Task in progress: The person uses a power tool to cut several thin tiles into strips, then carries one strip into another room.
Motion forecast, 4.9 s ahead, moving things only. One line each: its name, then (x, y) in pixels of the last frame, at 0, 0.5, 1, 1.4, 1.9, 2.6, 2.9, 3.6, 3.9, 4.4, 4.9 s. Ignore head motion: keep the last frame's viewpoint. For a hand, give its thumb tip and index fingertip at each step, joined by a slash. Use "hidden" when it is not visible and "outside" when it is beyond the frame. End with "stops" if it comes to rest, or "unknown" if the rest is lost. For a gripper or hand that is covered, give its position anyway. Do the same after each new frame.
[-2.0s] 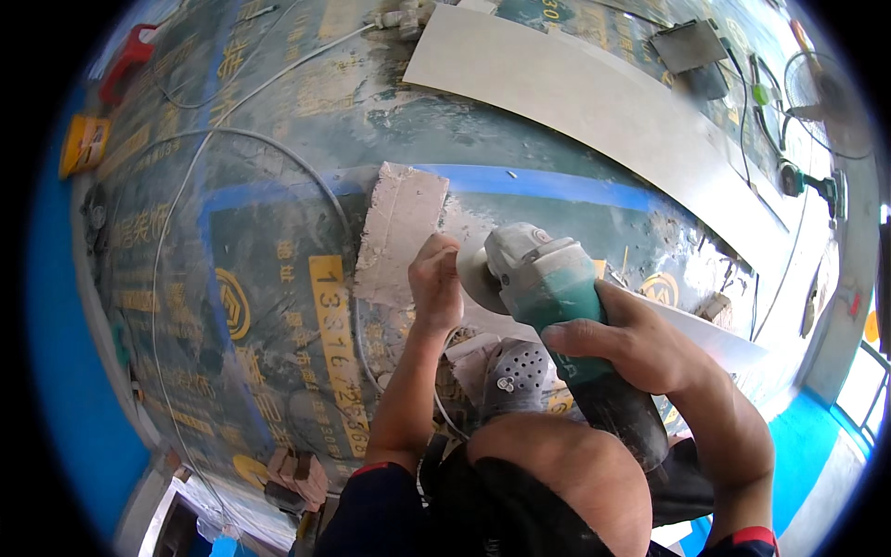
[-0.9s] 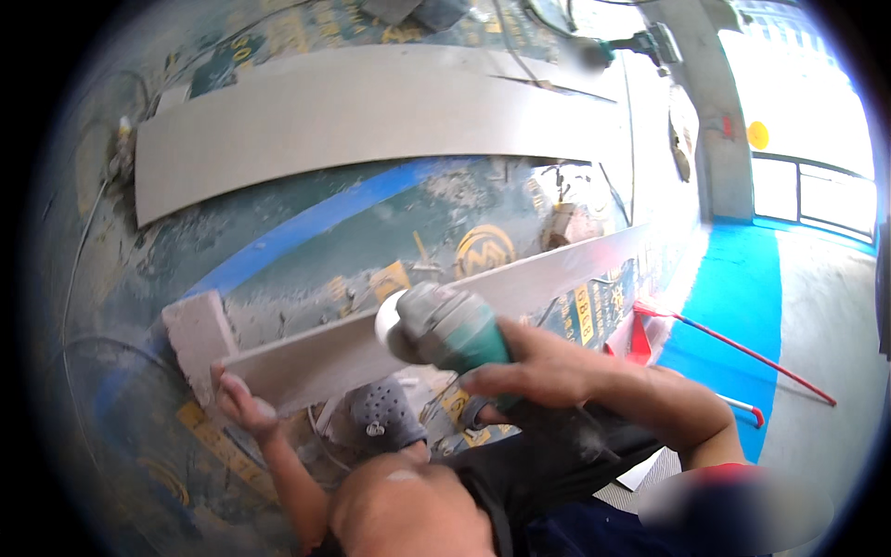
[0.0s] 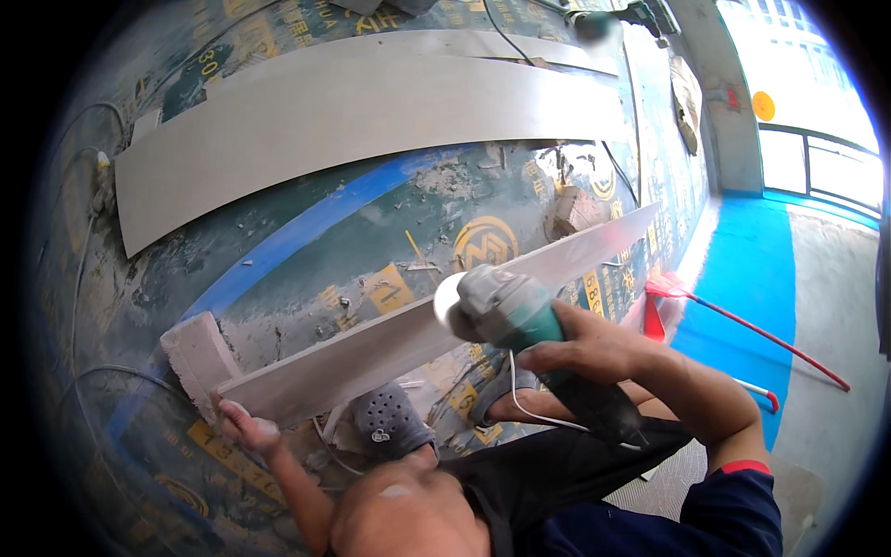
green corded angle grinder: (536, 331) (576, 318) (563, 327) (605, 297) (652, 293) (664, 335) (667, 349) (685, 334) (678, 333) (664, 318) (601, 324)
narrow beige tile strip: (432, 324) (457, 312) (440, 321) (470, 304) (451, 298) (470, 276) (473, 273) (523, 256) (521, 250) (519, 267) (507, 271)
left hand: (219, 405)/(215, 382) (211, 405)/(208, 384) (207, 407)/(201, 387) (205, 408)/(202, 386) (206, 370)/(219, 361) (259, 311)/(238, 323) (423, 258)/(399, 247) (447, 259)/(430, 250) (441, 252)/(428, 241) (452, 276)/(445, 271) (455, 281)/(453, 275)
right hand: (525, 359)/(519, 323) (562, 331)/(559, 305) (549, 349)/(544, 313) (591, 303)/(591, 290) (651, 282)/(641, 289) (671, 323)/(653, 328) (676, 341)/(655, 340) (692, 332)/(672, 329) (686, 331)/(670, 322) (658, 325)/(663, 303) (600, 350)/(606, 320)

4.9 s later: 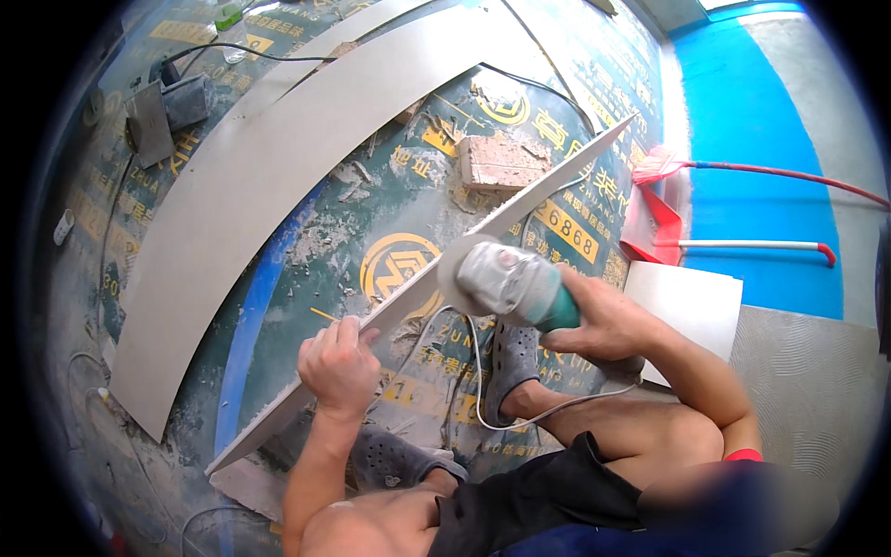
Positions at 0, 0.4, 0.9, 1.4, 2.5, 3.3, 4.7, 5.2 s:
green corded angle grinder: (546, 302) (537, 298) (580, 257) (578, 266) (627, 215) (637, 204) (624, 231) (634, 219)
narrow beige tile strip: (415, 292) (418, 293) (429, 283) (439, 276) (465, 253) (489, 237) (477, 243) (481, 243)
left hand: (367, 334)/(356, 335) (371, 332)/(360, 335) (366, 334)/(357, 332) (365, 335)/(355, 334) (359, 343)/(350, 338) (354, 350)/(344, 347) (338, 377)/(330, 370) (337, 381)/(331, 372)
right hand: (552, 338)/(555, 290) (537, 337)/(543, 288) (577, 285)/(575, 246) (572, 293)/(571, 245) (622, 225)/(620, 208) (636, 214)/(632, 192) (627, 254)/(626, 226) (636, 241)/(634, 214)

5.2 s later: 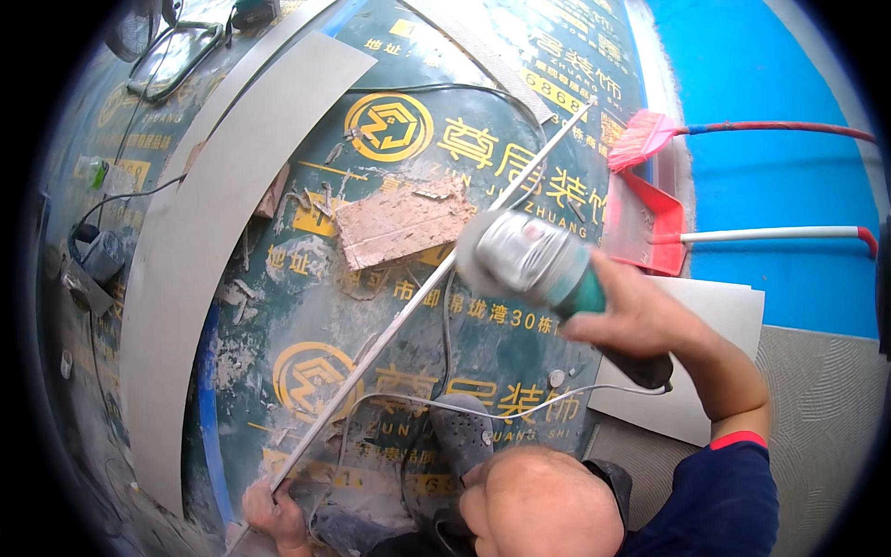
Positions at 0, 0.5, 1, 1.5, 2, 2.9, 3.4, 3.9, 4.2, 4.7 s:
green corded angle grinder: (571, 281) (587, 257) (595, 242) (624, 200) (600, 238) (593, 245) (641, 173) (708, 222) (672, 241) (610, 232)
narrow beige tile strip: (406, 313) (423, 289) (426, 280) (430, 273) (427, 273) (421, 275) (427, 273) (421, 285) (424, 279) (427, 280)
right hand: (569, 325)/(576, 266) (586, 291)/(592, 241) (589, 278)/(593, 232) (620, 215)/(615, 184) (598, 271)/(591, 214) (598, 281)/(594, 233) (636, 184)/(633, 167) (713, 223)/(692, 209) (673, 240)/(659, 223) (610, 256)/(604, 216)

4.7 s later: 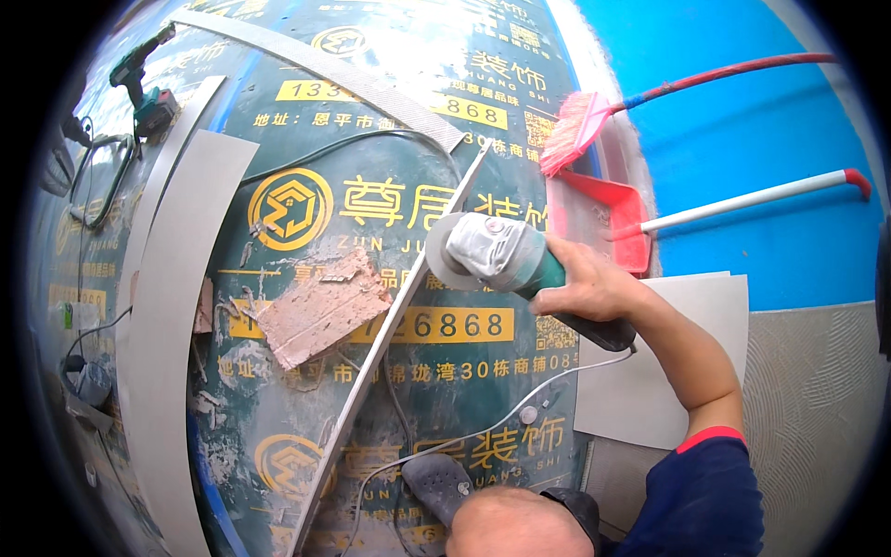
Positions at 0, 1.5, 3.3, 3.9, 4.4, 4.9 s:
green corded angle grinder: (537, 272) (569, 195) (573, 191) (554, 229) (525, 309) (568, 366)
narrow beige tile strip: (384, 337) (407, 333) hidden (407, 335) (398, 346) (408, 370)
right hand: (538, 303)/(530, 250) (570, 210)/(563, 187) (571, 204)/(570, 188) (556, 258)/(548, 219) (536, 346)/(522, 290) (574, 407)/(559, 339)

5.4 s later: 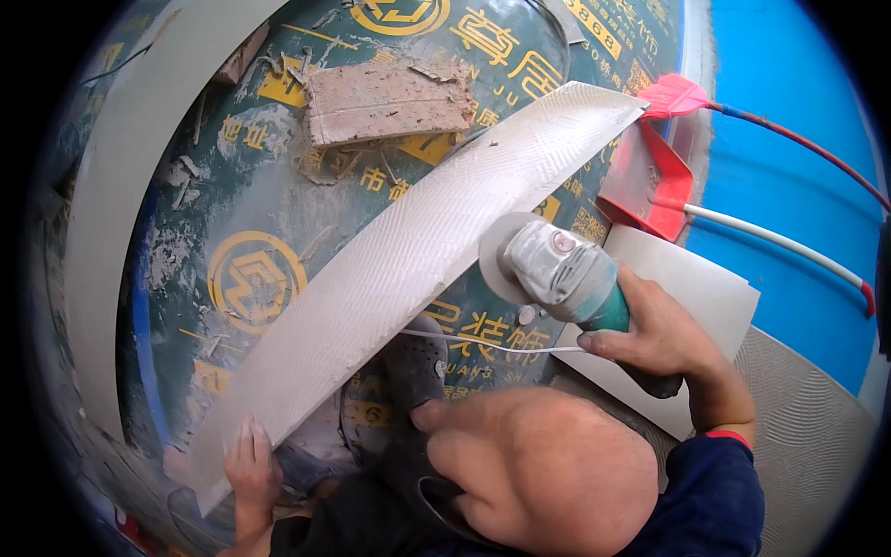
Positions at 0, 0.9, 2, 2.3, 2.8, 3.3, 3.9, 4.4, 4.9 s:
green corded angle grinder: (596, 299) (661, 220) (685, 201) (679, 195) (669, 192) (648, 247) (590, 262) (532, 198) (528, 200)
narrow beige tile strip: (404, 262) (438, 229) (446, 216) (442, 220) (442, 226) (363, 227) (345, 240) (306, 291) (272, 331)
left hand: (258, 450)/(254, 423) (265, 446)/(259, 421) (261, 440)/(254, 422) (260, 440)/(254, 424) (270, 449)/(263, 432) (211, 405)/(206, 393) (216, 318)/(209, 324) (225, 328)/(215, 320) (113, 418)/(114, 422)
right hand: (594, 340)/(602, 280) (655, 239)/(655, 202) (676, 210)/(675, 188) (677, 201)/(675, 185) (669, 207)/(664, 185) (655, 280)/(622, 224) (604, 293)/(574, 243) (561, 220)/(517, 180) (479, 213)/(463, 153)

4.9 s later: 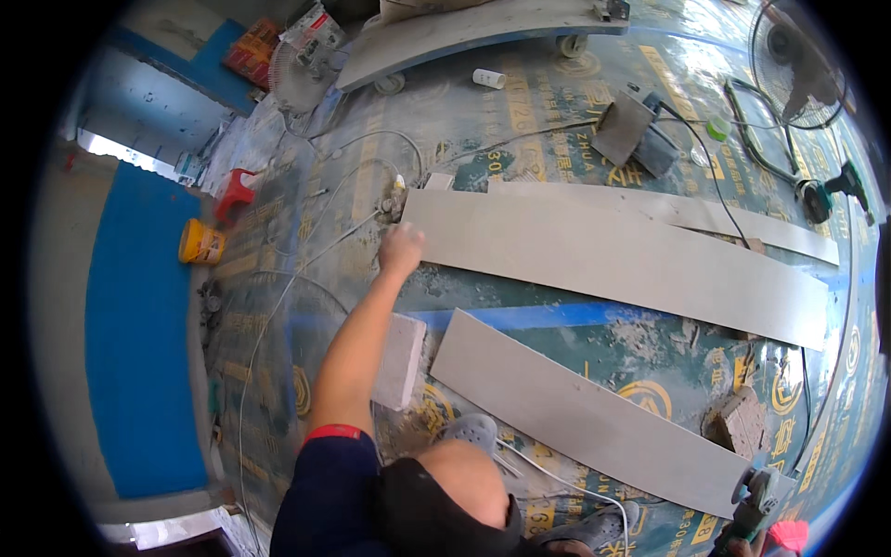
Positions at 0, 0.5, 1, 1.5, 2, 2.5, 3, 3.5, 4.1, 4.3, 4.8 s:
green corded angle grinder: (749, 518) (738, 533) (726, 530) (743, 531) (677, 518) (634, 498) (551, 485) (516, 482) (561, 487) (532, 491) (583, 497)
wide notched beige tile strip: (626, 258) (632, 270) (615, 266) (637, 318) (600, 349) (563, 372) (573, 358) (595, 367) (589, 371) (595, 365) (584, 378)
left hand: (427, 234)/(416, 231) (426, 201)/(422, 208) (354, 206)/(365, 200) (302, 259)/(307, 240) (305, 278)/(332, 283) (315, 318)/(344, 323) (324, 301)/(346, 313) (318, 306)/(341, 314) (321, 310)/(342, 315) (315, 311)/(334, 315) (314, 314)/(332, 318)
right hand: (743, 508)/(751, 483) outside/(748, 516) (710, 550)/(735, 513) (721, 553)/(753, 509) (643, 554)/(692, 491) (592, 539)/(642, 477) (501, 520)/(572, 469) (466, 507)/(542, 477) (513, 513)/(587, 476) (486, 514)/(563, 478) (529, 518)/(603, 479)

